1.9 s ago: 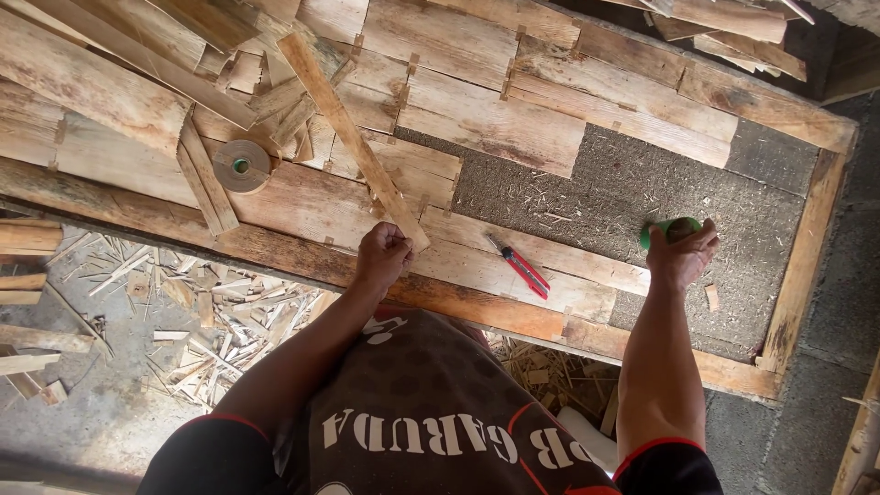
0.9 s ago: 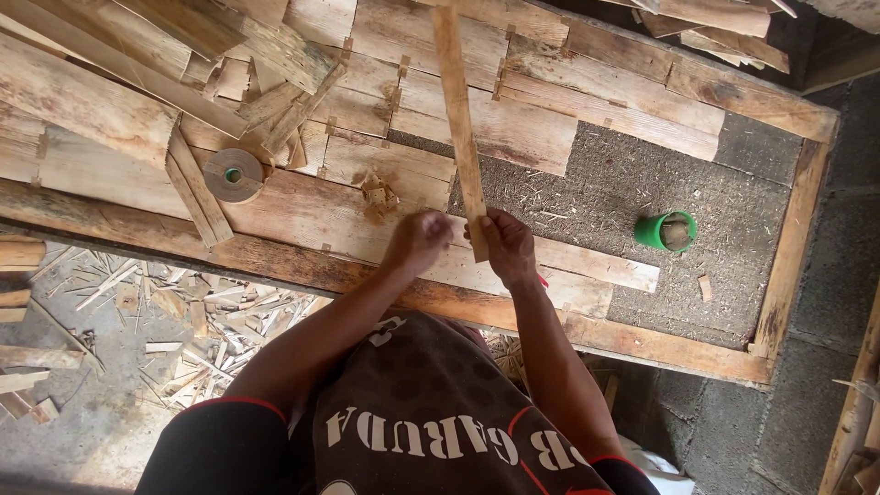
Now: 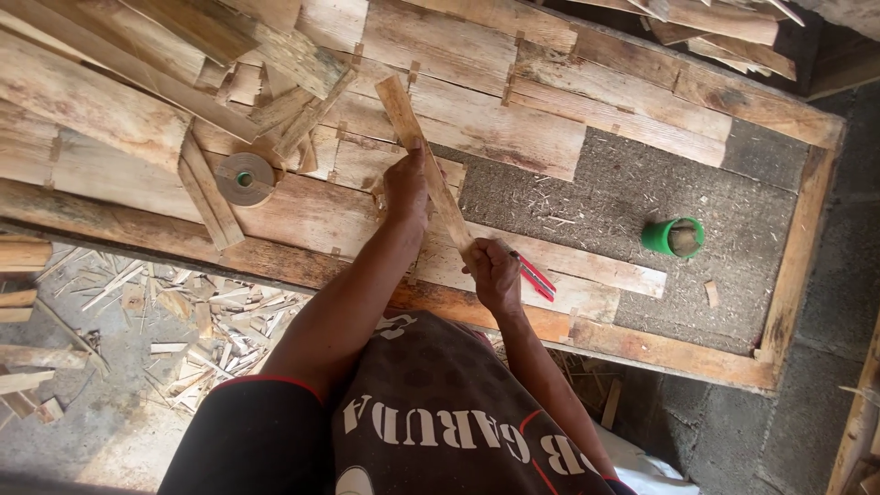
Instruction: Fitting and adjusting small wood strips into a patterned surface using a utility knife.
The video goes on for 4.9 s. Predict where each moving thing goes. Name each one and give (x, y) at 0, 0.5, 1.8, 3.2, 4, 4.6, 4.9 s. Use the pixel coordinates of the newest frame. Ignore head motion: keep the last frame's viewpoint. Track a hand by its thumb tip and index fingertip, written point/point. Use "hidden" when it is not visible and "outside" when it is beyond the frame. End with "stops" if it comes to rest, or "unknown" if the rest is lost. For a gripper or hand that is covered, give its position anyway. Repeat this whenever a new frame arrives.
long thin wood veneer strip: (429, 170) (419, 178) (450, 201) (493, 164) (490, 161) stops
left hand: (415, 140)/(433, 157) (407, 150)/(430, 161) (444, 188)/(444, 182) (404, 210)/(397, 207) (449, 199)/(435, 155) (444, 201)/(431, 155) (441, 202)/(430, 155)
right hand: (476, 248)/(470, 245) (475, 261)/(478, 245) (522, 247)/(531, 233) (560, 182)/(565, 185) (552, 182)/(558, 187) (562, 185)/(566, 187) (548, 190)/(562, 170)

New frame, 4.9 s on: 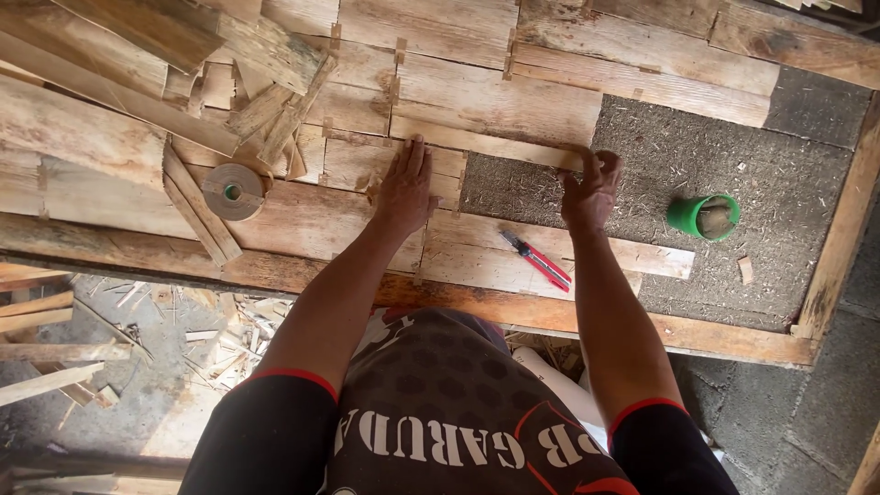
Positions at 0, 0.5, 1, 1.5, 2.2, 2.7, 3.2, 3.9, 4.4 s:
long thin wood veneer strip: (488, 146) (488, 145) (488, 146) (489, 146) (509, 145) (549, 197) (566, 196) (579, 189) (572, 192)
left hand: (442, 197)/(425, 145) (444, 200)/(426, 147) (446, 194)/(429, 140) (444, 186)/(441, 130) (461, 160)/(435, 115) (478, 189)/(478, 180) (485, 198)/(487, 188) (495, 208)/(496, 191) (488, 204)/(490, 189)
right hand: (562, 174)/(578, 151) (570, 161)/(569, 158) (567, 164)/(562, 152) (567, 164)/(564, 153) (603, 191)/(606, 179) (633, 201)/(626, 170) (573, 143)/(606, 137) stops

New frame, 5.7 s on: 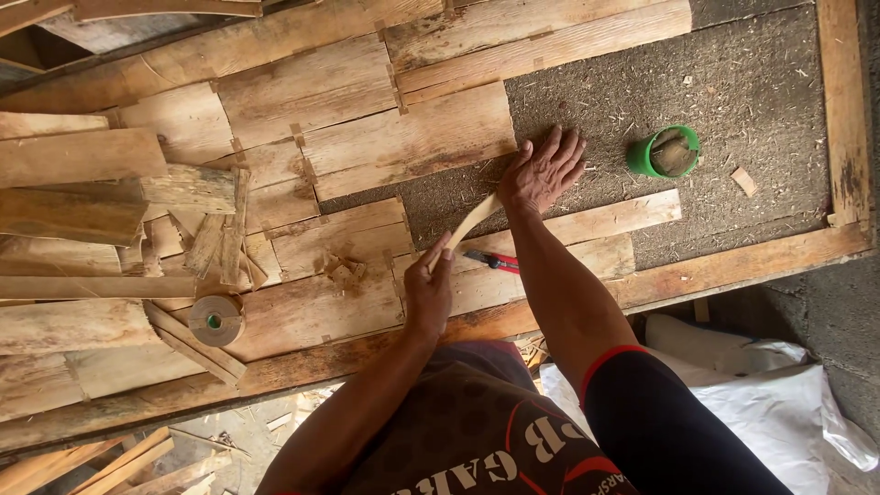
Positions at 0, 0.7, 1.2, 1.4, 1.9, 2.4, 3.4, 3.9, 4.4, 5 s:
long thin wood veneer strip: (495, 202) (494, 206) (508, 204) (509, 200) (523, 190) (534, 181) (504, 203) (516, 203) (515, 204) (481, 203)
left hand: (448, 249)/(447, 230) (431, 231)/(432, 227) (444, 234)/(457, 228) (446, 235)/(457, 228) (432, 221)/(436, 216) (432, 222)/(439, 205) (409, 215)/(409, 205) (434, 228)/(427, 227) (429, 225)/(422, 225) (423, 255)/(399, 224)
right hand: (529, 140)/(564, 125) (518, 146)/(542, 125) (508, 150)/(536, 128) (508, 150)/(537, 128) (497, 146)/(527, 122) (470, 150)/(500, 123) (500, 210)/(497, 192) (502, 157)/(520, 130) (513, 156)/(529, 128) (577, 196)/(558, 173)

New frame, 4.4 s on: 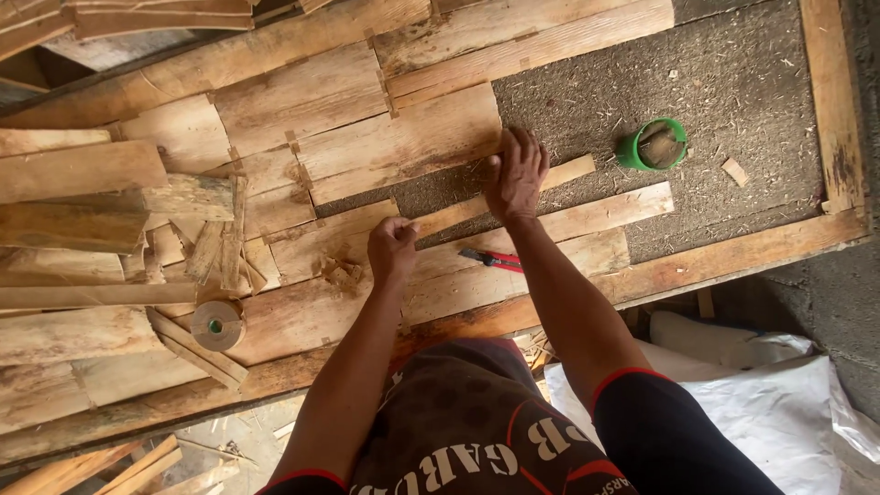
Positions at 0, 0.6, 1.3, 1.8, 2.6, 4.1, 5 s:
long thin wood veneer strip: (498, 201) (465, 201) (468, 199) (469, 201) (473, 206) (395, 193) (394, 192)
left hand: (415, 226)/(408, 226) (410, 256)/(385, 226) (384, 266)/(355, 238) (347, 266)/(320, 248) (324, 248)/(298, 225) (320, 254)/(312, 218) (322, 252)/(313, 221)
right hand: (493, 154)/(507, 126) (559, 191)/(539, 169) (547, 188)/(540, 166) (538, 194)/(527, 174) (536, 200)/(534, 177) (467, 179)/(465, 161) (468, 177)/(463, 160)

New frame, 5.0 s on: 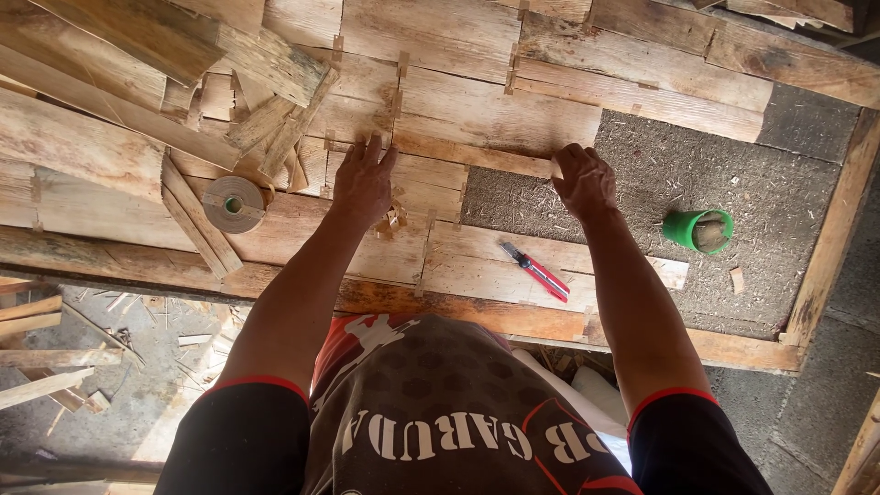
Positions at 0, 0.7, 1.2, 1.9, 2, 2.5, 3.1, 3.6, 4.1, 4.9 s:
right hand: (552, 177)/(556, 160) (552, 175)/(557, 162) (608, 171)/(611, 164) (587, 175)/(591, 175) (587, 175)/(592, 175) (587, 176)/(590, 174) (533, 174)/(523, 161) (511, 193)/(492, 158) (508, 195)/(493, 158) (519, 186)/(492, 157)

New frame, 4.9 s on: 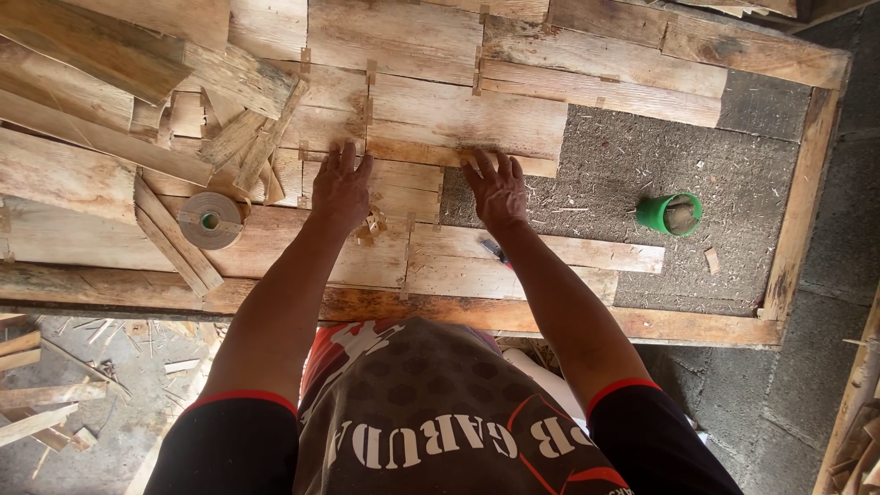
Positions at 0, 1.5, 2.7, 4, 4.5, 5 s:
long thin wood veneer strip: (462, 158) (455, 156) (451, 154) (458, 155) (500, 155) (385, 147)
red utility knife: (495, 252) (495, 252) (499, 235) (360, 138) stops
left hand: (369, 189)/(368, 151) (425, 187)/(415, 146) (429, 174)/(408, 140) stops
right hand: (491, 184)/(463, 158) (490, 191)/(456, 159) (514, 244)/(523, 244) (402, 142)/(386, 125) (408, 148)/(386, 128) (410, 141)/(393, 128)

